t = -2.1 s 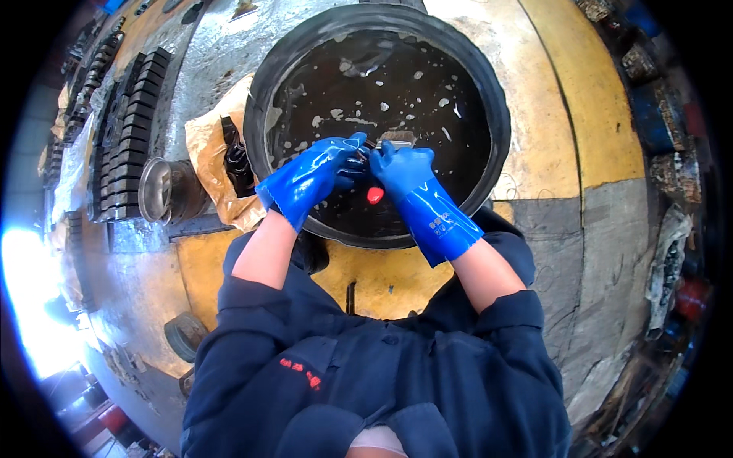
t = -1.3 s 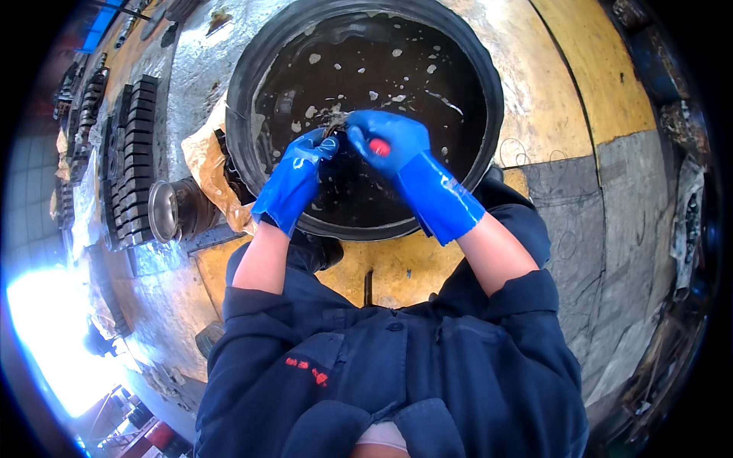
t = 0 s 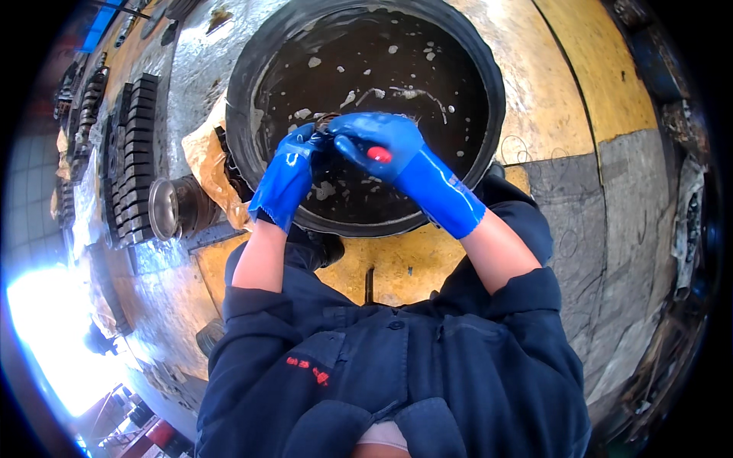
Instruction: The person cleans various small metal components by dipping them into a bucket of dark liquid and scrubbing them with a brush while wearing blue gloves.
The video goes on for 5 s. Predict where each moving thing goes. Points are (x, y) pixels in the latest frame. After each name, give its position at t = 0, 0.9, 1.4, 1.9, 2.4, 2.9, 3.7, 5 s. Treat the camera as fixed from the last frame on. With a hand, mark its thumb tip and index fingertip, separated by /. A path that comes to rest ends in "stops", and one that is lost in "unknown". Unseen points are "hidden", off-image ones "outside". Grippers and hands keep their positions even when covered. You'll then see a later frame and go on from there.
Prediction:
paintbrush with red-tipped black handle: (353, 141) (379, 135) (374, 152) (375, 123) (368, 122) (378, 132) (378, 118) (366, 137)
copper-brown ring: (326, 129) (328, 112) (362, 143) (336, 133) (337, 129) (334, 127) (339, 129) (333, 131)
left hand: (324, 133)/(335, 126) (314, 117)/(322, 106) (351, 155)/(367, 131) (327, 129)/(338, 124) (330, 128)/(339, 126) (334, 125)/(335, 122) (338, 125)/(340, 121) (330, 123)/(336, 126)
right hand: (344, 137)/(339, 132) (366, 123)/(369, 135) (382, 149)/(381, 145) (361, 122)/(360, 114) (357, 124)/(354, 115) (372, 121)/(371, 129) (366, 117)/(367, 114) (364, 138)/(364, 129)

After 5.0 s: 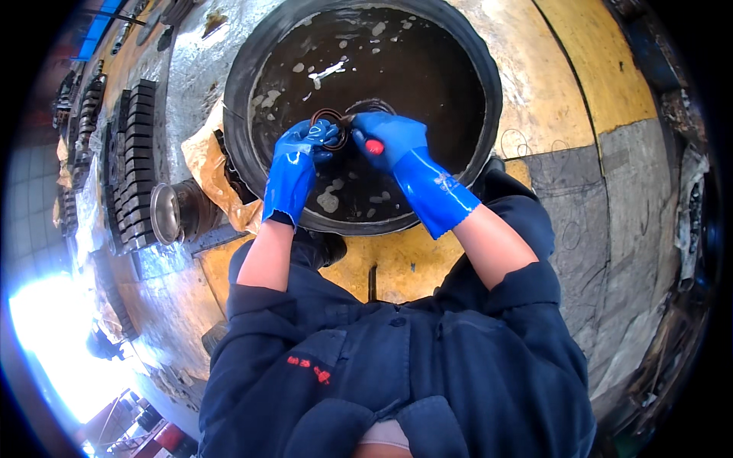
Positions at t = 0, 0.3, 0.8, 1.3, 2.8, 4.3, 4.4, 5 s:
paintbrush with red-tipped black handle: (362, 135) (383, 115) (380, 119) (381, 131) (378, 123) (390, 114) (392, 109) (398, 106)
copper-brown ring: (329, 129) (330, 129) (330, 127) (325, 126) (366, 119) (328, 129) (330, 129) (333, 114)
left hand: (326, 122)/(332, 125) (325, 123)/(330, 124) (331, 122)/(332, 121) (327, 123)/(326, 120) (338, 127)/(337, 102) (323, 129)/(324, 129) (322, 132)/(322, 132) (317, 120)/(322, 109)
right hand: (360, 136)/(360, 126) (373, 111)/(374, 117) (372, 112)/(374, 126) (374, 126)/(378, 136) (367, 127)/(377, 127) (389, 103)/(386, 106) (385, 97)/(380, 100) (400, 87)/(395, 93)

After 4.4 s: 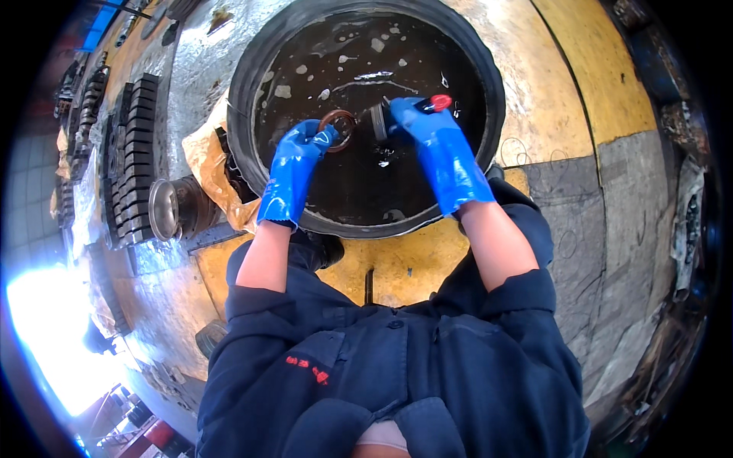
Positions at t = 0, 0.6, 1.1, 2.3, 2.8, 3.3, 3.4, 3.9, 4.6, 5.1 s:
paintbrush with red-tipped black handle: (401, 114) (407, 112) (401, 137) (417, 181) (404, 189) (408, 178) (406, 165) (437, 95) (438, 81) (441, 76)
copper-brown ring: (337, 131) (340, 116) (331, 111) (221, 156) (232, 136) (232, 136) (232, 136) hidden hidden hidden
left hand: (330, 133)/(330, 133) (327, 120)/(332, 111) (312, 116)/(320, 111) (199, 170)/(205, 170) (195, 160)/(194, 153) (322, 119)/(313, 97) (358, 133)/(339, 113) (382, 164)/(381, 148) (408, 167)/(404, 158) (415, 162)/(412, 149)
right hand: (395, 102)/(390, 105) (410, 93)/(405, 99) (389, 135)/(388, 139) (407, 181)/(410, 174) (398, 186)/(398, 180) (400, 174)/(406, 172) (398, 162)/(405, 160) (427, 91)/(426, 95) (431, 79)/(429, 84) (433, 75)/(430, 79)

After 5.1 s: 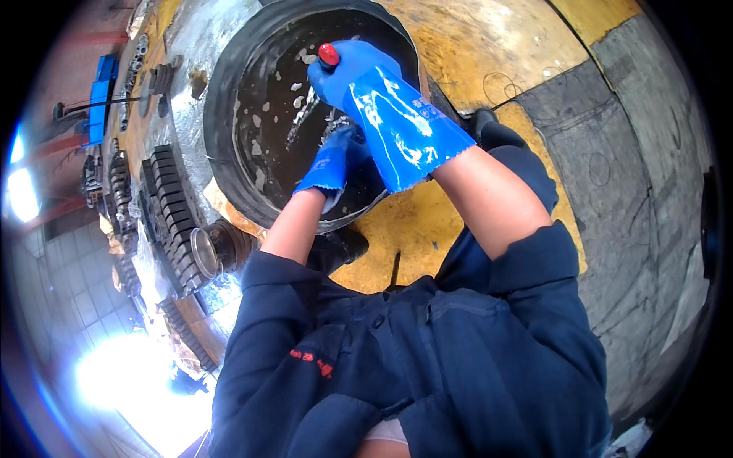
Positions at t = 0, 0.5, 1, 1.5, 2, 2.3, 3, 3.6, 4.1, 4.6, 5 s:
paintbrush with red-tipped black handle: (328, 63) (330, 54) (328, 54) (335, 52) (325, 58) (324, 60) (320, 63) (321, 80) (291, 156) (322, 129) (302, 143)
black ring: hidden hidden hidden hidden hidden hidden hidden (326, 157) (283, 163) (294, 152) (291, 156)
left hand: (373, 143)/(370, 132) (359, 117)/(352, 100) (370, 127)/(365, 107) (373, 135)/(375, 120) (358, 142)/(357, 125) (357, 155)/(358, 142) (379, 158)/(381, 153) (323, 154)/(329, 150) (286, 161)/(292, 148) stops
right hand: (314, 69)/(325, 70) (317, 58)/(328, 59) (315, 60)/(326, 61) (324, 55)/(333, 58) (315, 64)/(323, 63) (314, 65)/(322, 67) (313, 67)/(322, 70) (310, 87)/(326, 90) (276, 162)/(282, 153) (310, 137)/(320, 129) (291, 149)/(291, 144)

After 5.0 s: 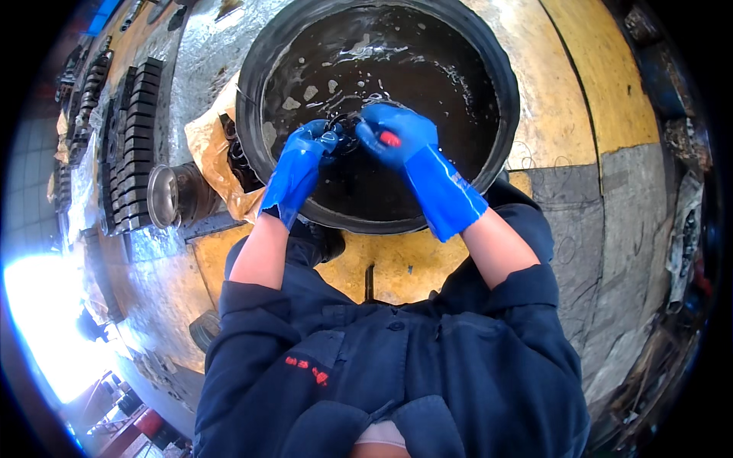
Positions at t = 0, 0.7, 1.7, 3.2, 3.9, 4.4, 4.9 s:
paintbrush with red-tipped black handle: (371, 129) (386, 129) (382, 131) (362, 141) (357, 139) (387, 131) (361, 147)
left hand: (335, 138)/(344, 129) (326, 130)/(329, 125) (339, 130)/(337, 119) (344, 131)/(351, 128) (336, 130)/(344, 124) (341, 121)/(342, 121) (338, 131)/(347, 127)
right hand: (358, 130)/(357, 123) (380, 133)/(384, 126) (373, 122)/(369, 133) (357, 133)/(360, 127) (350, 136)/(350, 126) (378, 122)/(380, 134) (351, 138)/(345, 132)

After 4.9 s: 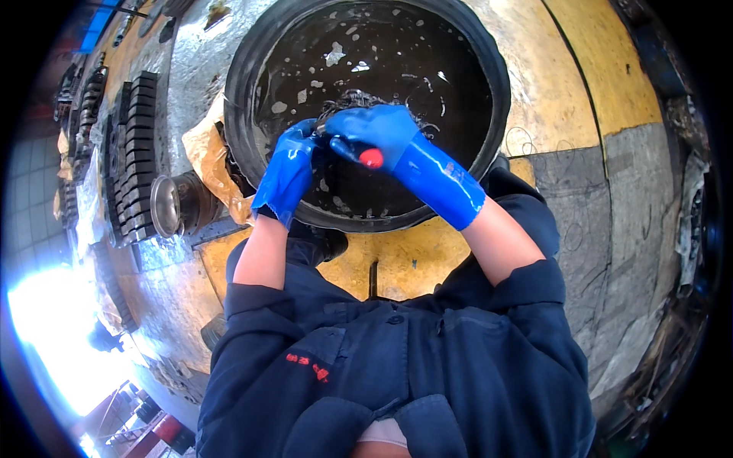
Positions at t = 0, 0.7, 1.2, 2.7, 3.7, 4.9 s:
paintbrush with red-tipped black handle: (349, 144) (373, 114) (373, 131) (377, 102) (371, 123) (379, 118)
black ring: (324, 132) (333, 124) (333, 108) (333, 120) (337, 120) (327, 119)
left hand: (326, 130)/(335, 124) (332, 123)/(334, 120) (320, 113)/(328, 106) (328, 118)/(331, 114) (328, 124)/(328, 115) (313, 119)/(322, 114)
right hand: (338, 136)/(331, 130) (362, 111)/(367, 117) (356, 124)/(364, 132) (366, 95)/(366, 99) (364, 110)/(354, 118) (363, 118)/(371, 118)

